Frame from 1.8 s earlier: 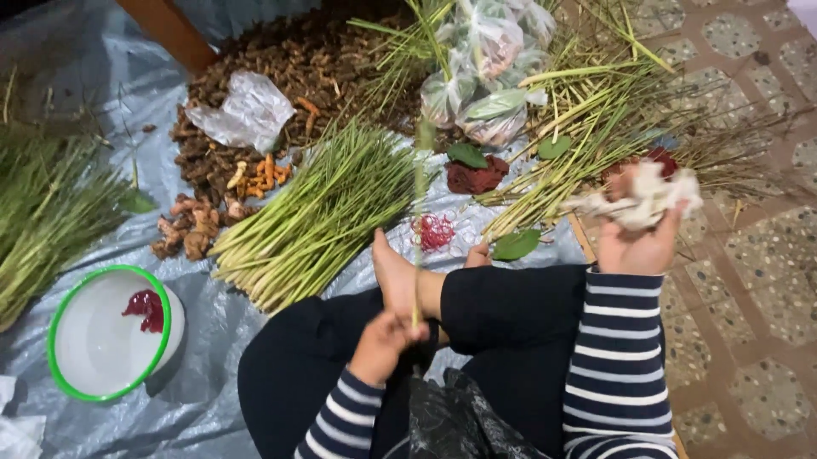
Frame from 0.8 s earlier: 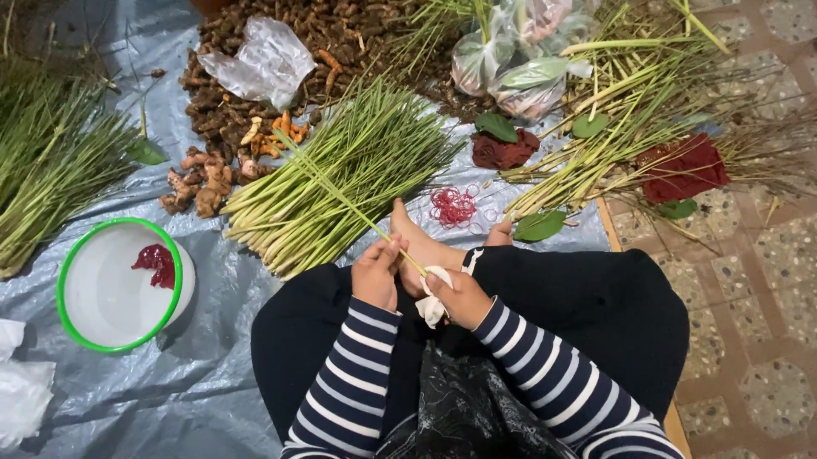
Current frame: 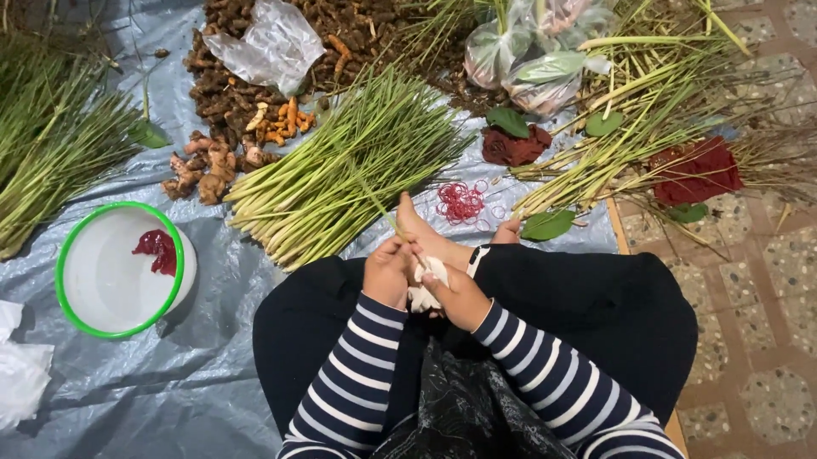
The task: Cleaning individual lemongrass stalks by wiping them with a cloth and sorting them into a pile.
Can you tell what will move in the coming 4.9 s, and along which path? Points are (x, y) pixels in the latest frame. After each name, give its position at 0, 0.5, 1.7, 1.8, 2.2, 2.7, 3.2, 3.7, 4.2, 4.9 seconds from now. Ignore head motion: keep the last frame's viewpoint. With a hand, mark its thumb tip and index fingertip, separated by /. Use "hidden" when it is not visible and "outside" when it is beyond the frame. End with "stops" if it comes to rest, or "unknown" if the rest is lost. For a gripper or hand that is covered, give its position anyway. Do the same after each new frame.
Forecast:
white cloth: (428, 283) (464, 252) (537, 226) (502, 235) (468, 257) (563, 221) (646, 212) (709, 213) (681, 208) (681, 202)
thin lemongrass stalk: (377, 204) (358, 189) (534, 234) (536, 198) (523, 175) (560, 239) (586, 250) (336, 126) (326, 163) hidden
left hand: (409, 242)/(409, 242) (387, 233)/(390, 229) (473, 300)/(478, 300) (467, 290)/(477, 298) (459, 285)/(459, 305) (470, 306)/(473, 321) (464, 312)/(465, 326) (296, 235)/(302, 229) (273, 235)/(273, 233) (263, 216)/(262, 244)
right hand: (426, 277)/(423, 277) (471, 251)/(461, 263) (564, 214)/(545, 211) (522, 234)/(522, 219) (486, 246)/(481, 246) (604, 217)/(598, 197) (676, 209)/(672, 191) (744, 226)/(727, 201) (721, 214)/(701, 194) (720, 211)/(701, 186)

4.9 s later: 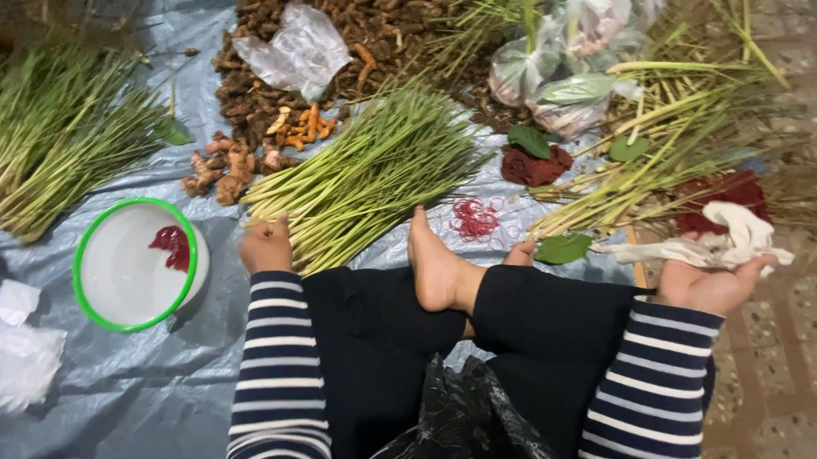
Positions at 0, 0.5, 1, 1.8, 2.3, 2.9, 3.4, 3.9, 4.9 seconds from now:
white cloth: (725, 240) (727, 223) (748, 233) (753, 231) (735, 227) (703, 228) (660, 216) (511, 259) (485, 289)
long lemongrass stalk: hidden hidden hidden hidden (663, 155) (691, 170) (641, 143) (544, 125) (541, 162)
left hand: (283, 215)/(280, 244) (483, 245)/(482, 241) (547, 249)/(539, 243) (567, 248)/(570, 242) (595, 211)/(587, 207) (613, 245)/(620, 237) (593, 267)/(594, 251) (519, 234)/(520, 229) (462, 298)/(456, 302)
right hand: (769, 255)/(750, 224) (775, 221)/(758, 201) (765, 231)/(756, 223) (783, 226)/(757, 232) (763, 223)/(739, 230) (725, 217)/(707, 217) (659, 218)/(670, 211) (507, 261)/(506, 239) (502, 269)/(491, 273)

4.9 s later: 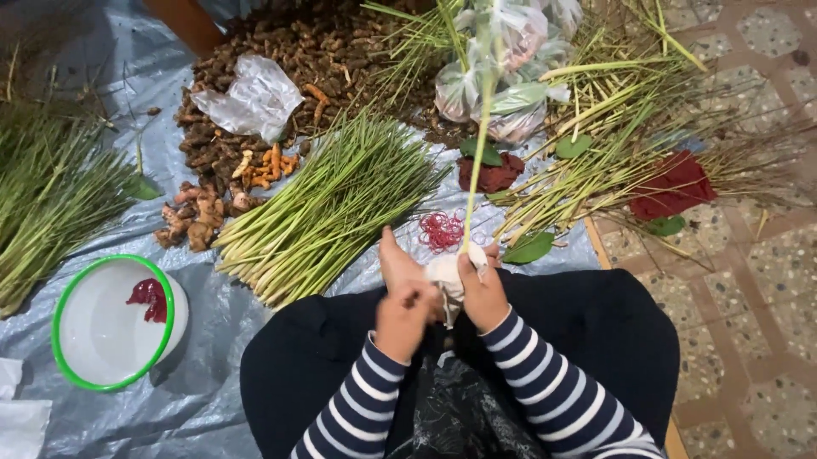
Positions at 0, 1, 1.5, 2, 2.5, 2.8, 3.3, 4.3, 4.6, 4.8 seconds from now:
white cloth: (451, 274) (423, 296) (427, 303) (454, 259) (450, 256) (435, 267) (513, 227) (507, 233) (549, 222) (576, 221)
long lemongrass stalk: (480, 150) (356, 164) (350, 180) (493, 156) (514, 164) (511, 155) (547, 210) (548, 216) (565, 227) (569, 237)
left hand: (433, 287)/(427, 293) (418, 262)/(415, 254) (412, 258)/(413, 253) (420, 277)/(418, 272) (462, 299)/(450, 286) (445, 285)/(444, 291) (455, 309)/(456, 300) (441, 295)/(439, 290) (431, 293)/(427, 290) (421, 290)/(419, 286)
right hand: (462, 252)/(454, 259) (437, 284)/(411, 283) (422, 289)/(418, 299) (480, 231)/(460, 242) (482, 236)/(463, 246) (440, 264)/(445, 263) (538, 213)/(539, 197) (531, 222)/(526, 221) (590, 214)/(581, 208) (619, 213)/(607, 207)

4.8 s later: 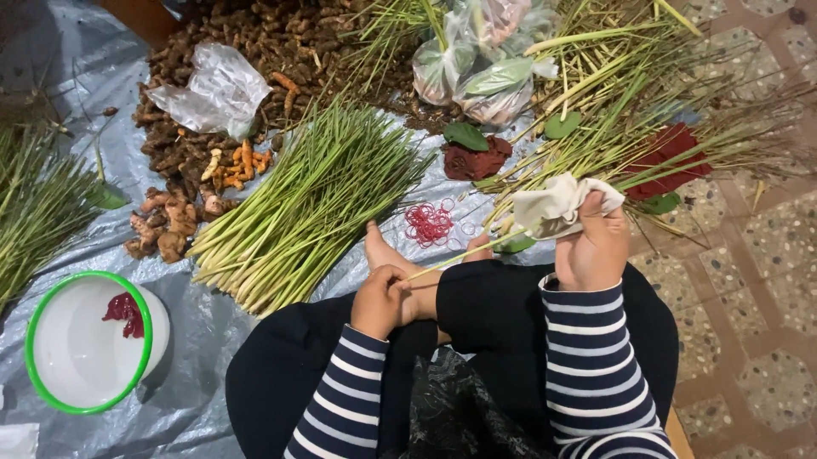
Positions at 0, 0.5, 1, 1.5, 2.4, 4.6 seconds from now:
white cloth: (562, 207) (695, 203) (434, 250) (468, 240) (494, 235) (613, 185)
long lemongrass stalk: (555, 223) (542, 234) (397, 156) (496, 187) (521, 213) (306, 172)
left hand: (407, 286)/(405, 282) (376, 277)/(380, 272) (412, 281)/(415, 286) (436, 307)/(439, 306) (447, 314)/(444, 303) (260, 234)/(260, 227)
right hand: (605, 196)/(592, 190) (747, 221)/(748, 185) (457, 260)/(452, 257) (473, 238)/(476, 225) (507, 235)/(514, 227) (688, 165)/(665, 146)

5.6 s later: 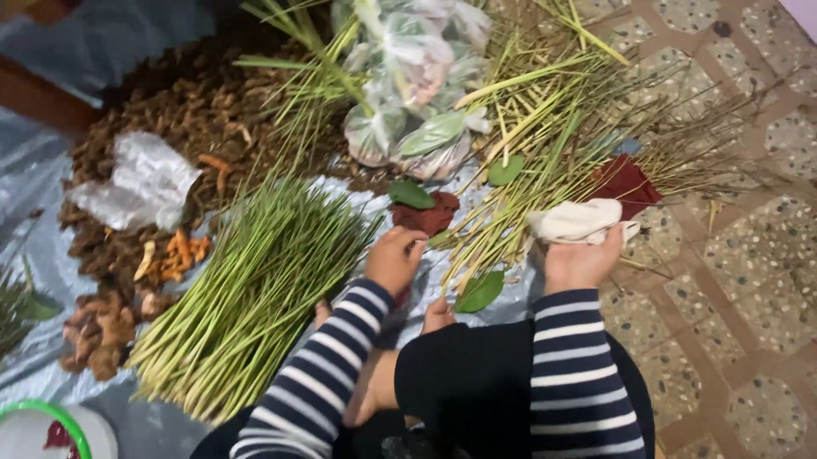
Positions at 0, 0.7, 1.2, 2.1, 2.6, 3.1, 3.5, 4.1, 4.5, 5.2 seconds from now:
white cloth: (578, 222) (561, 222) (566, 223) (393, 321) (361, 400) (389, 331) (370, 377) (381, 348) (387, 337) (539, 250)
thick leafy lemongrass stalk: (536, 117) (550, 115) (561, 131) (308, 254) (182, 400) (187, 389) (169, 392) (168, 387) (178, 433) (129, 397)
lemongrass outer sheath: hidden hidden hidden hidden hidden (376, 266) (274, 328) (300, 285) (361, 256) (572, 154)
left hand: (423, 245)/(425, 240) (493, 173)/(486, 175) (511, 264)/(509, 254) (399, 376)/(376, 353) (331, 381)/(327, 374) (304, 376)/(301, 359) (287, 365)/(286, 352) (329, 373)/(291, 346) (339, 377)/(298, 358) (286, 362)/(237, 337)
right hand: (625, 220)/(608, 204) (593, 210)/(573, 203) (606, 216)/(587, 206) (398, 345)/(397, 317) (340, 409)/(349, 394) (380, 337)/(399, 323) (351, 398)/(354, 378) (367, 352)/(374, 341) (391, 330)/(389, 323) (546, 231)/(560, 228)

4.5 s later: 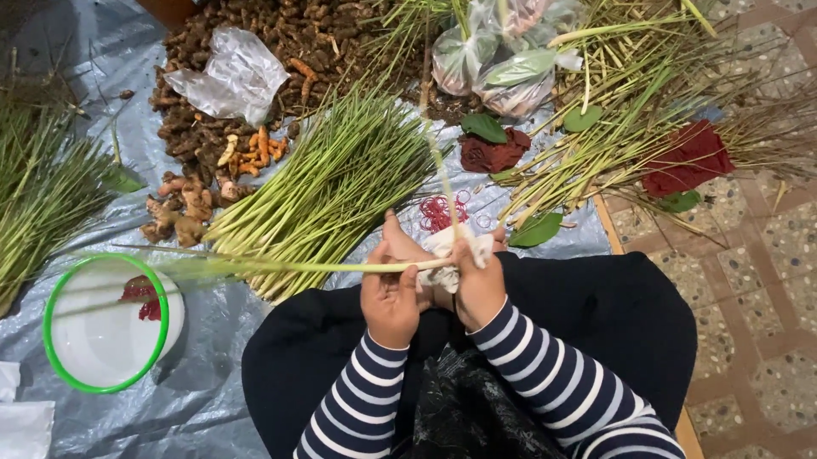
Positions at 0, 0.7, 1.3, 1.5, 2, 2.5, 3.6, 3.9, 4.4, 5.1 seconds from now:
white cloth: (453, 252) (634, 168) (670, 132) (497, 242) (434, 303) (410, 311) (423, 266) (447, 254) (447, 258) (416, 279)
thick leafy lemongrass stalk: (294, 266) (270, 223) (302, 215) (331, 205) (325, 207) (333, 202) (292, 208) (315, 205) (474, 131) (441, 130)
lemongrass outer sheath: (440, 172) (694, 69) hidden hidden hidden hidden hidden hidden hidden hidden
left hand: (418, 267)/(385, 242) (366, 250)/(324, 221) (381, 245)/(359, 223) (408, 251)/(392, 232) (414, 274)/(397, 240) (410, 283)/(399, 258) (363, 265)/(355, 234) (392, 272)/(367, 230) (428, 303)/(423, 291) (429, 293)/(400, 284)
right hand: (459, 245)/(455, 241) (651, 143)/(657, 150) (676, 147)/(672, 120) (506, 246)/(502, 227) (441, 267)/(426, 281) (403, 312)/(403, 286) (422, 263)/(407, 259) (450, 255)/(431, 205) (436, 243)/(423, 234) (410, 278)/(404, 246)

